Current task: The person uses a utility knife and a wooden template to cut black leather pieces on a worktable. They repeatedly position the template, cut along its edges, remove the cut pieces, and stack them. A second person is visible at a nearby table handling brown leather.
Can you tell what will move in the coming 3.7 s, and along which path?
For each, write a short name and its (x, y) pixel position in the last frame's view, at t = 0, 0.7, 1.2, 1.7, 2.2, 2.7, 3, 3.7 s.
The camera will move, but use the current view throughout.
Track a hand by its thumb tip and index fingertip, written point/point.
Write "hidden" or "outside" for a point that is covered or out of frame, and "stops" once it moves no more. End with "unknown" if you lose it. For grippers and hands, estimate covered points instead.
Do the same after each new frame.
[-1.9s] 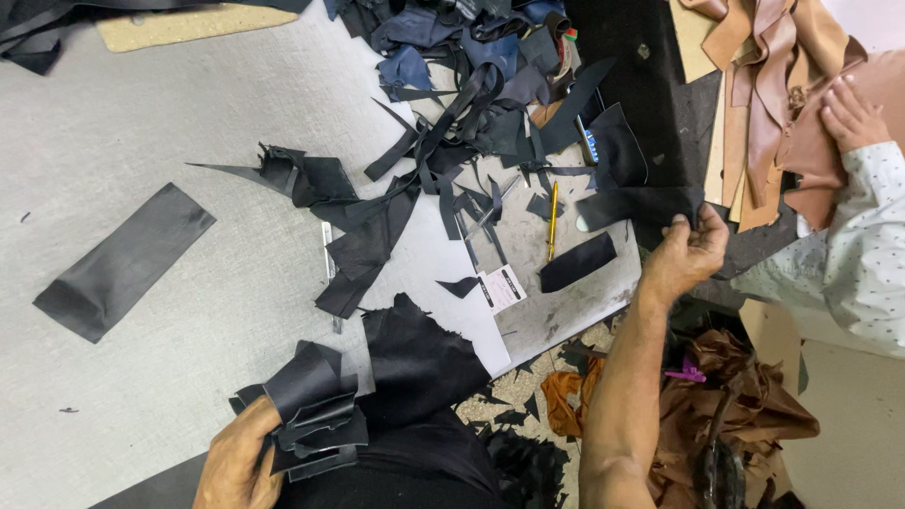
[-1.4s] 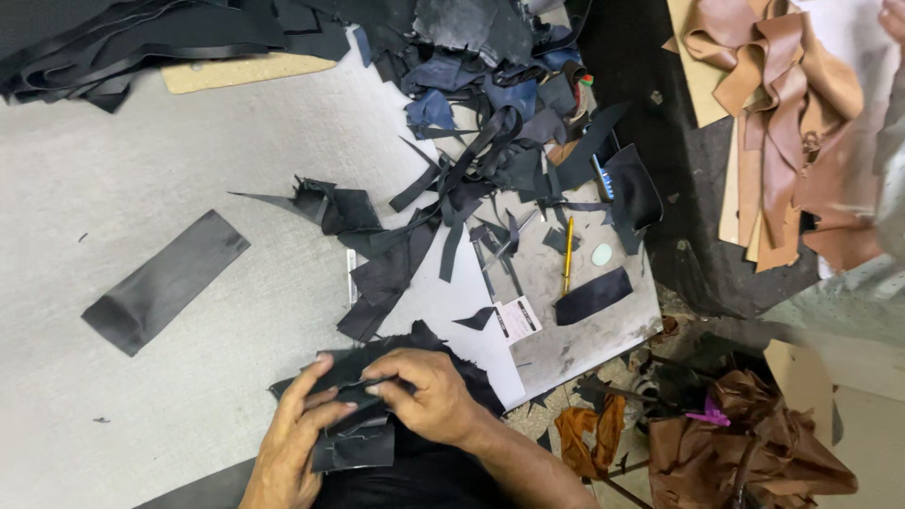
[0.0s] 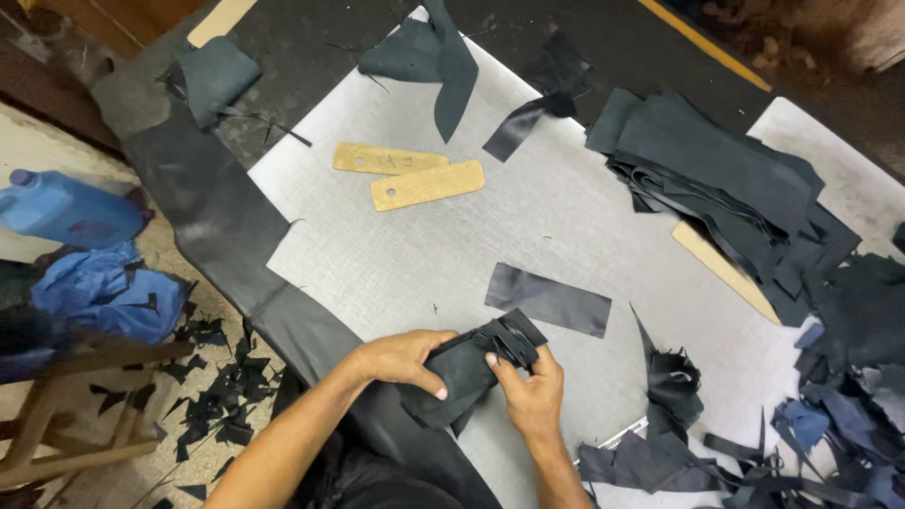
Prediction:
stack of cut black leather pieces: (467, 370) (484, 249) (483, 251) (479, 206) (482, 191) (498, 158) stops
glossy black leather strip: (523, 124) (525, 119) (474, 174) hidden hidden hidden hidden hidden
left hand: (443, 397)/(472, 361) (504, 142)/(491, 138) (439, 210)/(433, 192) (397, 209)/(398, 197) (405, 207)/(405, 196) (385, 212)/(388, 200) (362, 207)/(372, 195) (361, 203)/(371, 196)
right hand: (492, 355)/(502, 333) (514, 224)/(533, 222) (522, 221)/(531, 211) (505, 165)/(528, 154) (512, 159)/(529, 145) (669, 300)/(685, 284) outside/(562, 506) (688, 487)/(710, 473)

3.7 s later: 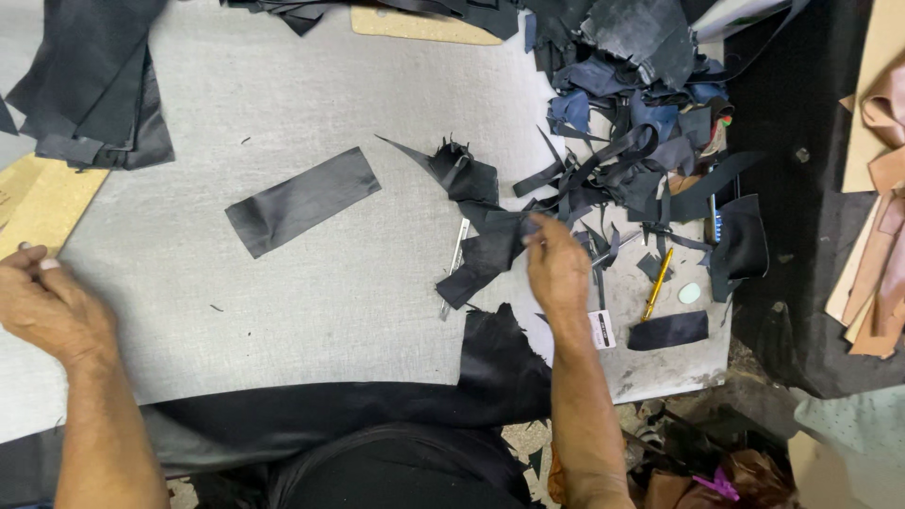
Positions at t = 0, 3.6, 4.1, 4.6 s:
large ragged black leather scrap: (633, 34) (633, 34) outside (425, 174)
right hand: (541, 230)/(545, 207) (609, 44)/(638, 20) outside (438, 281)/(426, 256)

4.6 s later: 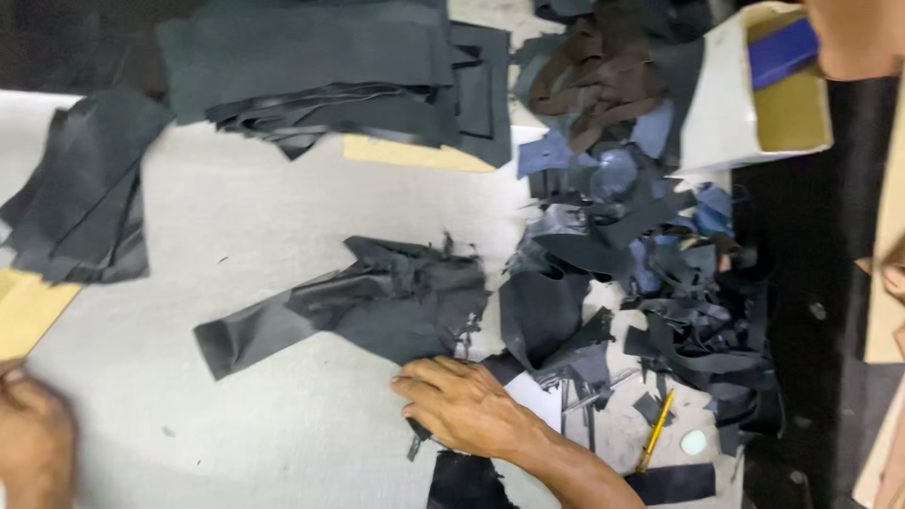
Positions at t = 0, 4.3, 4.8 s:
large ragged black leather scrap: (403, 301) (455, 280) (455, 280)
dark grey leather offcut: hidden (641, 133) (892, 310)
right hand: (410, 411)/(400, 383) (657, 163)/(663, 151) outside

